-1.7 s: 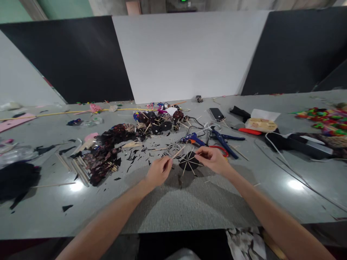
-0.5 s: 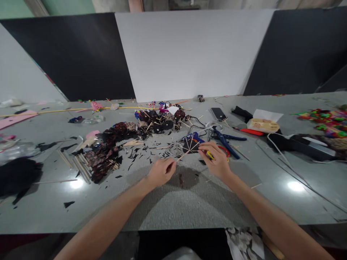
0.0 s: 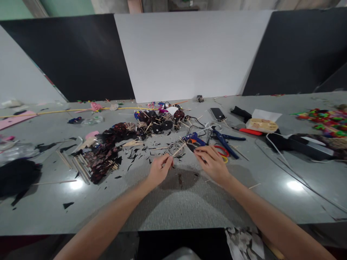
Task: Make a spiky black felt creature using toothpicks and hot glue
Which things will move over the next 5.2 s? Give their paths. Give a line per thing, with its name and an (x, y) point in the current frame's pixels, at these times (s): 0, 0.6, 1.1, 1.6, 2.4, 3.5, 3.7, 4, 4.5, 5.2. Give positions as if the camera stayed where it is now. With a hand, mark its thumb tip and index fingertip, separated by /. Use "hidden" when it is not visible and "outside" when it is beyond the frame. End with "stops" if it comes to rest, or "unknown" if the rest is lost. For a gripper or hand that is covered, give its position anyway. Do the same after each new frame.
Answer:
black felt disc with toothpick spokes: (191, 147) (183, 155) (183, 158) (178, 159) (180, 163) (179, 165) (179, 165) (179, 165) (179, 164) (176, 162)
thin wooden stick: (178, 151) (189, 154) (181, 150) (182, 152) (191, 153) (189, 159) (189, 159) (189, 158) (187, 157) (184, 155)
left hand: (172, 157)/(172, 166) (183, 162)/(183, 169) (176, 157)/(177, 163) (177, 158)/(178, 163) (177, 164)/(177, 164) (173, 161)/(176, 161) (173, 162)/(176, 161) (174, 162)/(176, 161) (174, 160)/(176, 157) (170, 156)/(174, 154)
right hand: (197, 155)/(192, 155) (190, 161)/(186, 162) (188, 166)/(182, 164) (182, 170)/(180, 166) (198, 149)/(196, 151) (191, 159)/(188, 160) (191, 158)/(188, 159) (191, 157)/(188, 157) stops

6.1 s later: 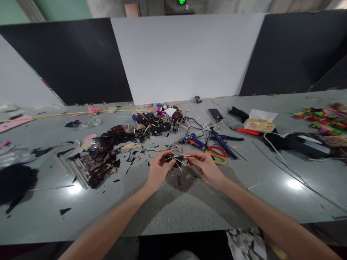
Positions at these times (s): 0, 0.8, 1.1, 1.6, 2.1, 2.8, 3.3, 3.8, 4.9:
left hand: (174, 160)/(172, 153) (175, 161)/(174, 158) (175, 161)/(172, 154) (175, 161)/(173, 159) (177, 163)/(175, 161) (176, 162)/(175, 160) (177, 164)/(178, 163) (170, 157)/(169, 156) (176, 161)/(175, 161)
right hand: (189, 159)/(185, 156) (187, 161)/(185, 159) (187, 161)/(185, 159) (186, 163)/(185, 161) (186, 161)/(184, 166) (187, 162)/(185, 158) (187, 163)/(186, 164) (203, 145)/(201, 151) (189, 160)/(186, 158)

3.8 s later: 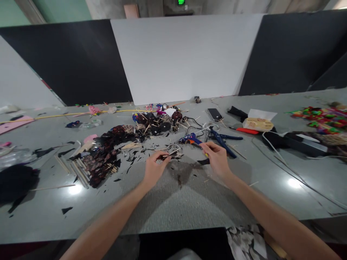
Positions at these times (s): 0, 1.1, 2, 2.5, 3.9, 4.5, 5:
black felt disc with toothpick spokes: (170, 156) (177, 159) (177, 164) (177, 167) (185, 176) (188, 175) (188, 175)
thin wooden stick: hidden (181, 159) (182, 162) (182, 164) (186, 176) hidden hidden
left hand: (170, 157)/(169, 156) (176, 161)/(175, 160) (172, 169)/(177, 169) (170, 171)/(173, 176) (179, 176)/(179, 181) (184, 178)/(181, 180) (183, 177)/(182, 180)
right hand: (202, 144)/(200, 150) (188, 159)/(186, 158) (190, 160)/(186, 157) (190, 163)/(184, 161) (190, 160)/(188, 160) (201, 146)/(200, 148) (222, 132)/(222, 133)

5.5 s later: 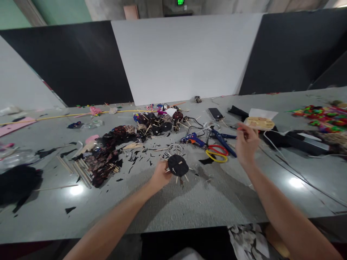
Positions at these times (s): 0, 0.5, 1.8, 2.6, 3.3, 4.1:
right hand: (240, 129)/(237, 125) (181, 181)/(181, 168) (184, 175)/(183, 176) (187, 175)/(186, 174) (182, 175)/(181, 171) (182, 176)/(180, 174)

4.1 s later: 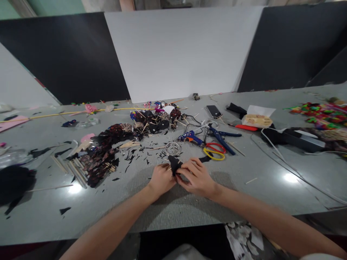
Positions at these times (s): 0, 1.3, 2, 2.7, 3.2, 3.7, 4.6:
black felt disc with toothpick spokes: (175, 165) (175, 161) (164, 154) (164, 155) (166, 156) (163, 155) (151, 149)
thin white tape roll: (173, 149) (173, 149) (173, 149) (173, 149) (173, 149) (173, 149) (179, 155)
left hand: (171, 173)/(175, 174) (167, 172)/(169, 175) (163, 163)/(165, 166) (165, 161)/(169, 168) (165, 163)/(170, 166) (164, 163)/(168, 165) (157, 150)/(161, 160)
right hand: (179, 174)/(176, 173) (181, 174)/(178, 175) (179, 186)/(177, 188) (188, 164)/(190, 169) (187, 156)/(188, 158) (186, 158)/(192, 169) (179, 167)/(175, 163)

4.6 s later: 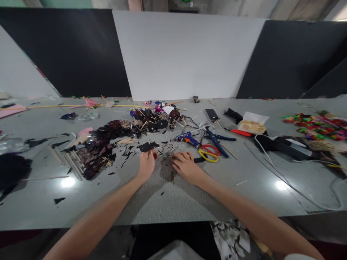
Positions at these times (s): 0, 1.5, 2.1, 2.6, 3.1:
black felt disc with toothpick spokes: (148, 147) (166, 155) (154, 148) (161, 154) (165, 157)
thin white tape roll: (175, 154) (180, 155) (172, 160) (174, 156) (177, 161)
left hand: (154, 147)/(157, 157) (175, 166)/(175, 163) (168, 154)/(167, 156) (176, 166)/(170, 162) (176, 171)/(173, 164)
right hand: (174, 165)/(171, 162) (178, 159)/(179, 164) (174, 170)/(175, 172) (179, 167)/(175, 165) (178, 160)/(178, 164)

